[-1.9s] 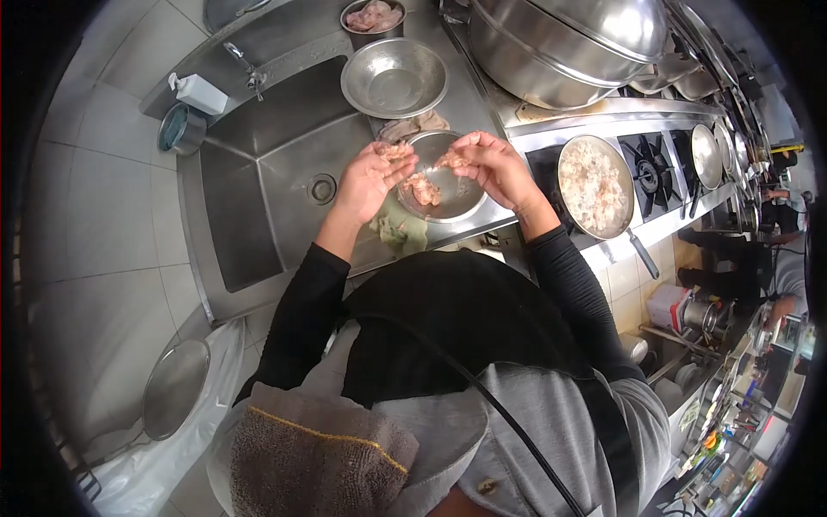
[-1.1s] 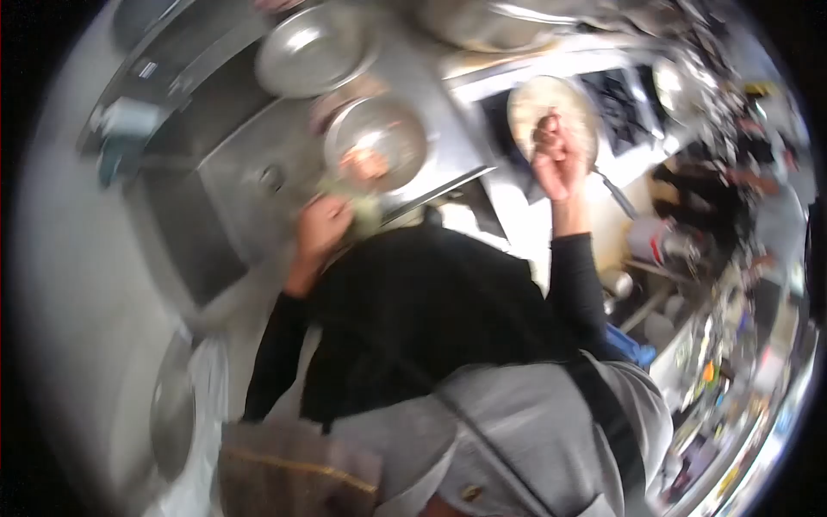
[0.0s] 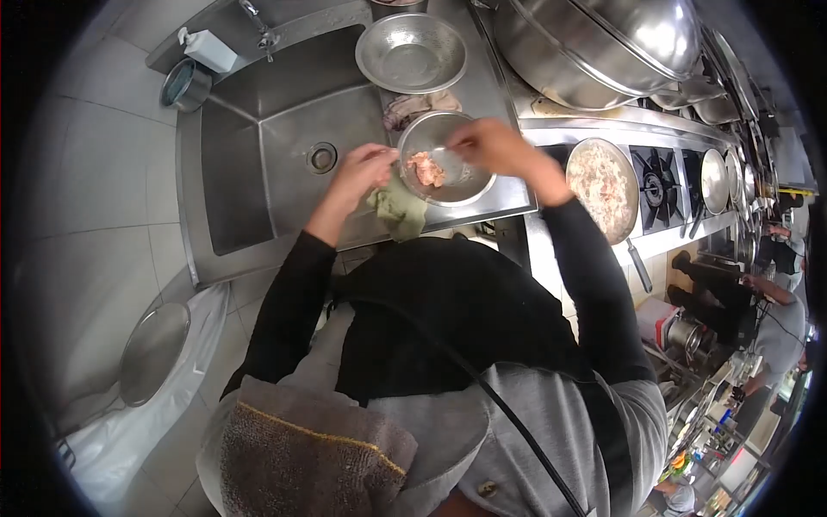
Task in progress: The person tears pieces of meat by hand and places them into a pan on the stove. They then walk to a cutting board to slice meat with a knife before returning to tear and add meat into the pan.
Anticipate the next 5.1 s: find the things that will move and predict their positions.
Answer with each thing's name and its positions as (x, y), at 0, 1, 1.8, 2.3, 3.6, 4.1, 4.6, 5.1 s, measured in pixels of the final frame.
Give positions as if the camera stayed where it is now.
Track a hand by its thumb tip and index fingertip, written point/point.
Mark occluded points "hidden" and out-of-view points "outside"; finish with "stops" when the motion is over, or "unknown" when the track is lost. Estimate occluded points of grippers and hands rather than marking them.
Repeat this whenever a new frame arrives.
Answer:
large raw meat piece: (426, 169) (434, 131) (402, 136) (417, 142) (439, 126) (436, 139) (429, 155) (432, 156)
left hand: (394, 152)/(389, 159) (410, 139)/(414, 137) (400, 134)/(409, 136) (399, 140)/(409, 140) (409, 134)/(410, 136) (425, 134)/(425, 128) (404, 174)/(392, 168) (345, 134)/(394, 145)
right hand: (471, 156)/(461, 145) (460, 117)/(456, 109) (421, 157)/(426, 142) (433, 138)/(426, 137) (455, 127)/(441, 119) (454, 133)/(450, 122) (450, 140)/(437, 139) (389, 178)/(377, 160)

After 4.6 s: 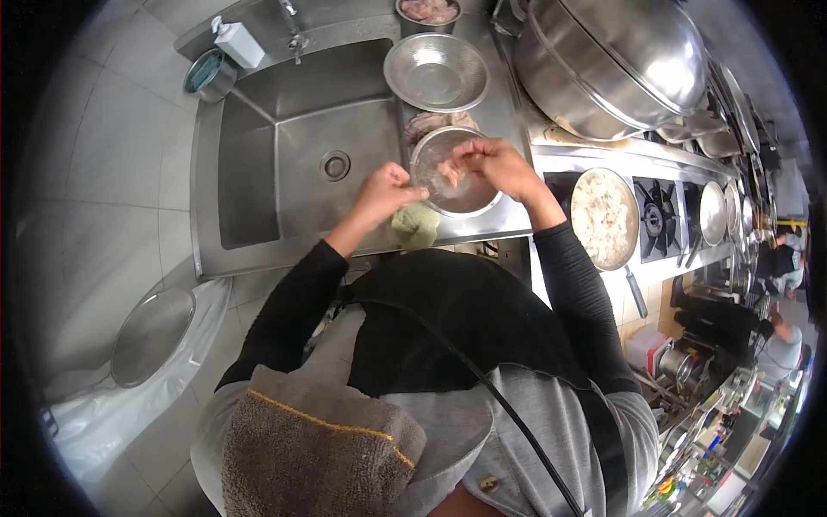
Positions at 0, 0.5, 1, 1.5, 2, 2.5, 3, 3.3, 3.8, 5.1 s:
large raw meat piece: (450, 171) (451, 173) (453, 174) (463, 173) (567, 203) (592, 250) (568, 243) (571, 244) (639, 276) (615, 471)
left hand: (424, 187)/(412, 180) (375, 142)/(418, 158) (401, 156)/(405, 152) (427, 165)/(428, 156) (449, 174)/(447, 175) (589, 217)/(588, 217) (556, 237)/(565, 231) (568, 230)/(575, 225) (643, 274)/(641, 268) (615, 475)/(613, 474)
right hand: (470, 158)/(459, 156) (414, 188)/(404, 170) (465, 163)/(455, 158) (464, 162)/(460, 159) (580, 198)/(568, 179) (604, 239)/(599, 232) (593, 246)/(586, 241) (614, 312)/(609, 314) (547, 419)/(546, 422) (531, 478)/(528, 476)

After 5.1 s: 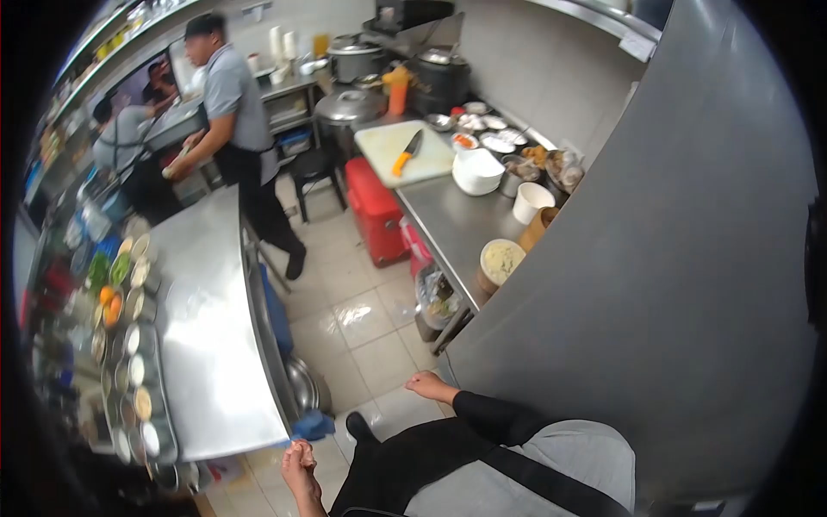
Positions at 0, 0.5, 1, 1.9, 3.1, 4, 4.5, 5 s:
large raw meat piece: (305, 455) (302, 291) (298, 196) (391, 145) (355, 128) (396, 243) (448, 364) (500, 478)
small raw meat chunk: hidden hidden hidden hidden hidden (374, 339) (388, 475) outside
left hand: (299, 447)/(301, 446) (300, 288)/(303, 292) (303, 190)/(302, 197) (384, 143)/(382, 145) (352, 124)/(357, 125) (406, 246)/(410, 254) (459, 400)/(447, 391) (512, 489)/(508, 485)
right hand: (408, 383)/(414, 385) (421, 259)/(424, 261) (403, 153)/(406, 154) (391, 140)/(395, 146) (394, 149)/(397, 147) (392, 341)/(394, 339) (347, 468)/(333, 453) outside

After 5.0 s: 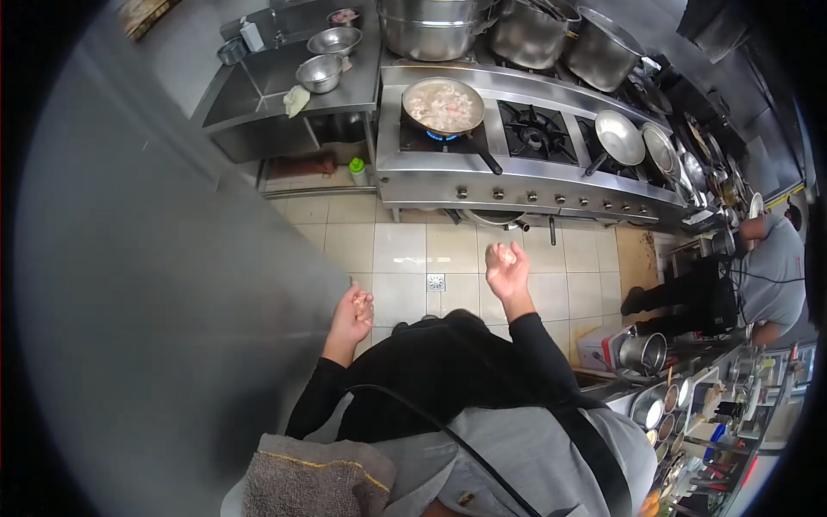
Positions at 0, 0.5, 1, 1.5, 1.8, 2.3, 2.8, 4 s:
large raw meat piece: (362, 308) (367, 228) (396, 140) (399, 122) (398, 128) (464, 92) hidden hidden
small raw meat chunk: (507, 256) (448, 104) hidden hidden hidden hidden hidden hidden
left hand: (358, 285)/(359, 295) (362, 228)/(362, 221) (390, 141)/(391, 140) (389, 122)/(390, 121) (390, 139)/(386, 135) (354, 218)/(352, 218) (358, 296)/(360, 297) (271, 100)/(277, 105)
right hand: (507, 241)/(500, 240) (442, 98)/(443, 105) (412, 120)/(398, 111) (412, 109)/(405, 115) (397, 128)/(394, 128) (461, 86)/(464, 91) (471, 91)/(474, 95) (448, 81)/(447, 82)

